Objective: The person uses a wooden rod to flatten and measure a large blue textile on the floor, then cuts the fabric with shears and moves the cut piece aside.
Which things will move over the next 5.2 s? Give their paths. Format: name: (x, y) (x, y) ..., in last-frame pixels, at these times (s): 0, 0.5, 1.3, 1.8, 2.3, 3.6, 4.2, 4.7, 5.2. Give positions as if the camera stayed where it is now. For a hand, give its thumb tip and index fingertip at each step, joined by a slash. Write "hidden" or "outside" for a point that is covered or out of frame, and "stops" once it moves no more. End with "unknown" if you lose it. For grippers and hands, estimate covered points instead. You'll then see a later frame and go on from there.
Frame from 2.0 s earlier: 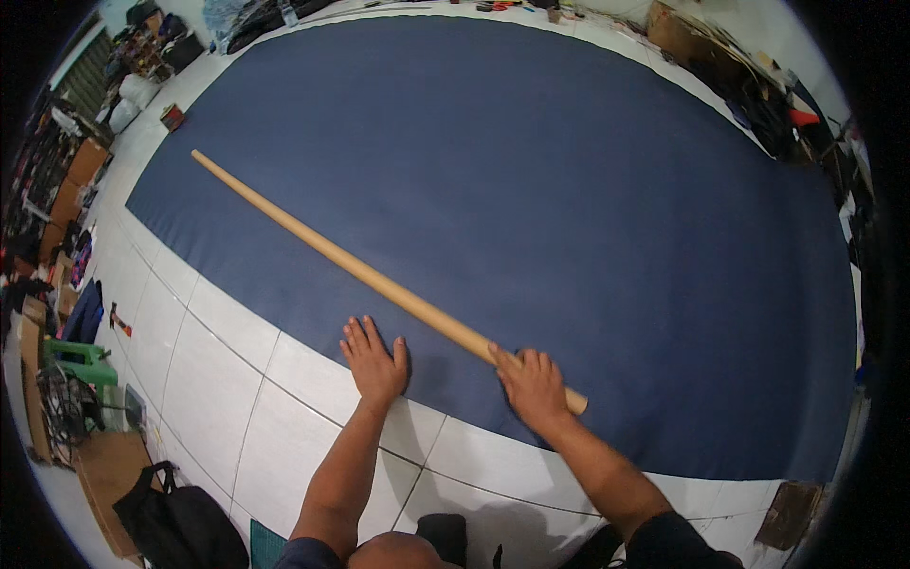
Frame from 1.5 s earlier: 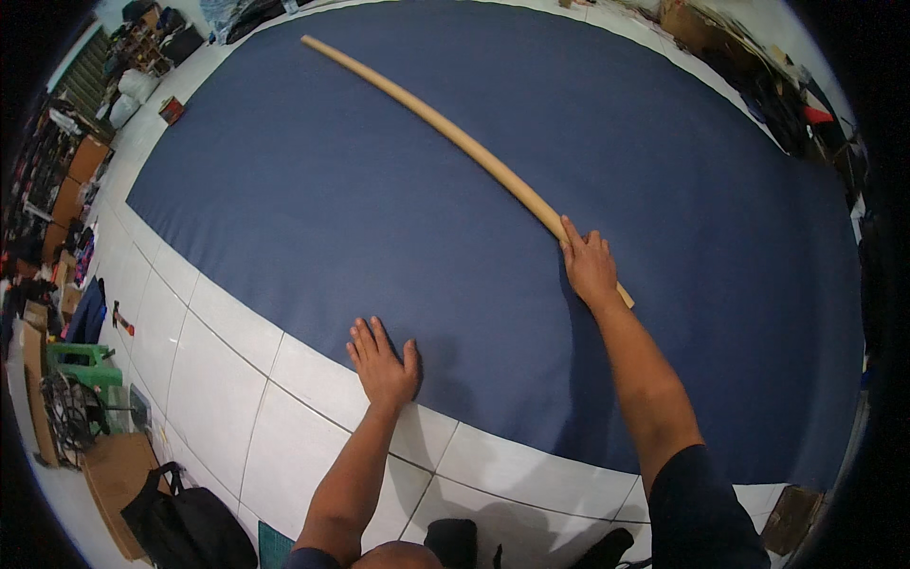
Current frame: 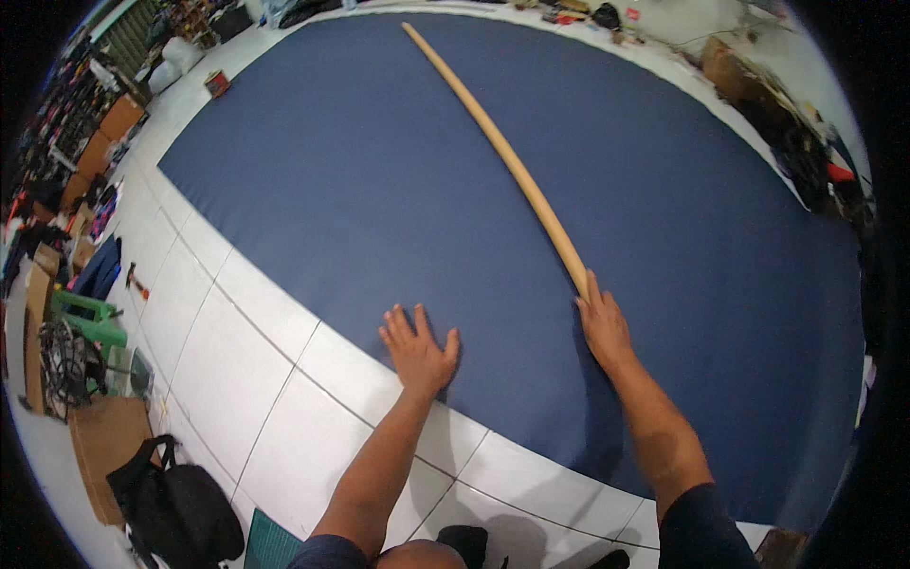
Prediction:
long wooden rod: (515, 165) (307, 217) (495, 83) (704, 239) (762, 321) (358, 446) (652, 563) stops
black-handled shears: outside outside outside outside outside outside outside (626, 553) (674, 547)
left hand: (452, 332)/(416, 307) (456, 341)/(422, 311) (454, 339)/(418, 311) (426, 329)/(403, 308) (408, 356)/(392, 353) (329, 371)/(289, 356) (605, 476)/(632, 452) (618, 485)/(628, 479) (624, 488)/(629, 483)
right hand: (579, 302)/(593, 274) (398, 304)/(393, 275) (541, 192)/(552, 176) (700, 403)/(717, 385) (705, 448)/(722, 435) (698, 539)/(709, 527) outside outside/(586, 567) outside

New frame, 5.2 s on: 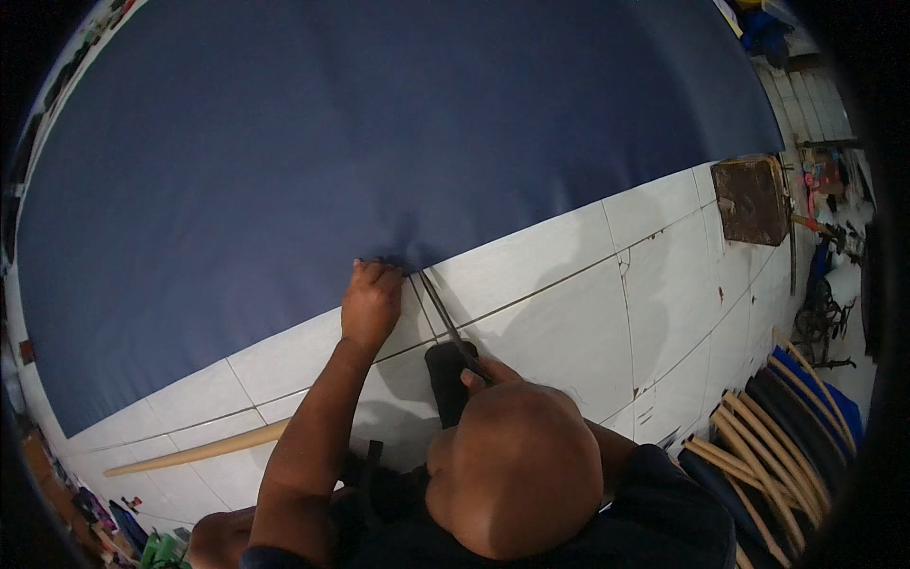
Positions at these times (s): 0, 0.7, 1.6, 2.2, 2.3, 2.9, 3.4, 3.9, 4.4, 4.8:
black-handled shears: (452, 330) (434, 331) (422, 301) (410, 266) (405, 259) (383, 195) (364, 151) (339, 92) (316, 51) (319, 24)
left hand: (396, 282)/(397, 273) (399, 280)/(397, 275) (396, 281)/(396, 277) (392, 296)/(391, 273) (391, 299)/(392, 273) (391, 309)/(392, 275) (396, 316)/(394, 277) (400, 327)/(395, 289) (400, 328)/(396, 292) (395, 300)/(390, 270)
right hand: (467, 419)/(456, 410) (426, 364)/(441, 363) (419, 343)/(434, 351) (404, 307)/(420, 315) (399, 295)/(416, 302) (371, 226)/(391, 249) (355, 181)/(378, 206) (328, 118)/(350, 146) (306, 66)/(325, 96) (303, 36)/(320, 62)

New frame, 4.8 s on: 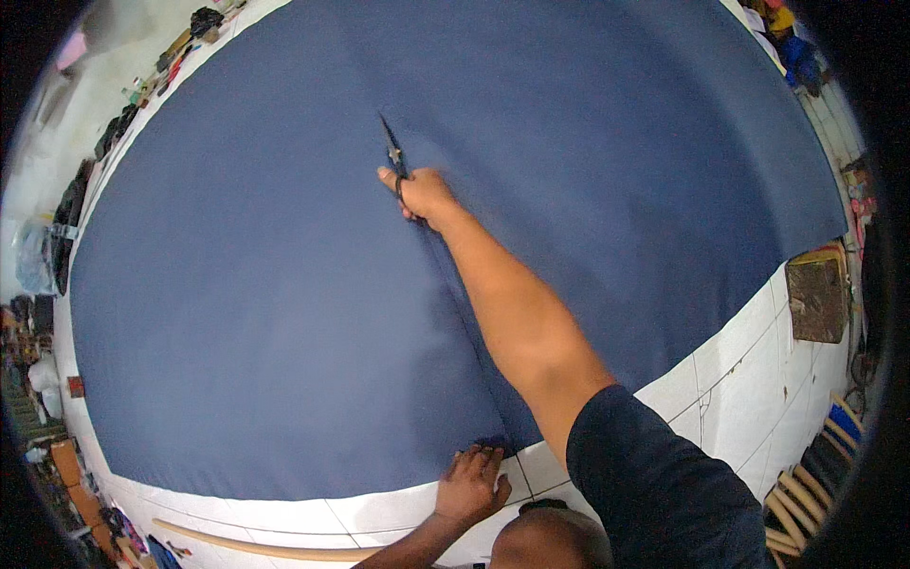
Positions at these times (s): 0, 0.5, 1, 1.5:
black-handled shears: (397, 158) (394, 160) (399, 174) (370, 94)
left hand: (496, 468)/(491, 439) (394, 243)/(368, 220) (400, 256)/(374, 232) (408, 275)/(381, 249)
right hand: (379, 169)/(402, 202) (380, 177)/(403, 202) (388, 196)/(410, 216) (356, 106)/(377, 129)

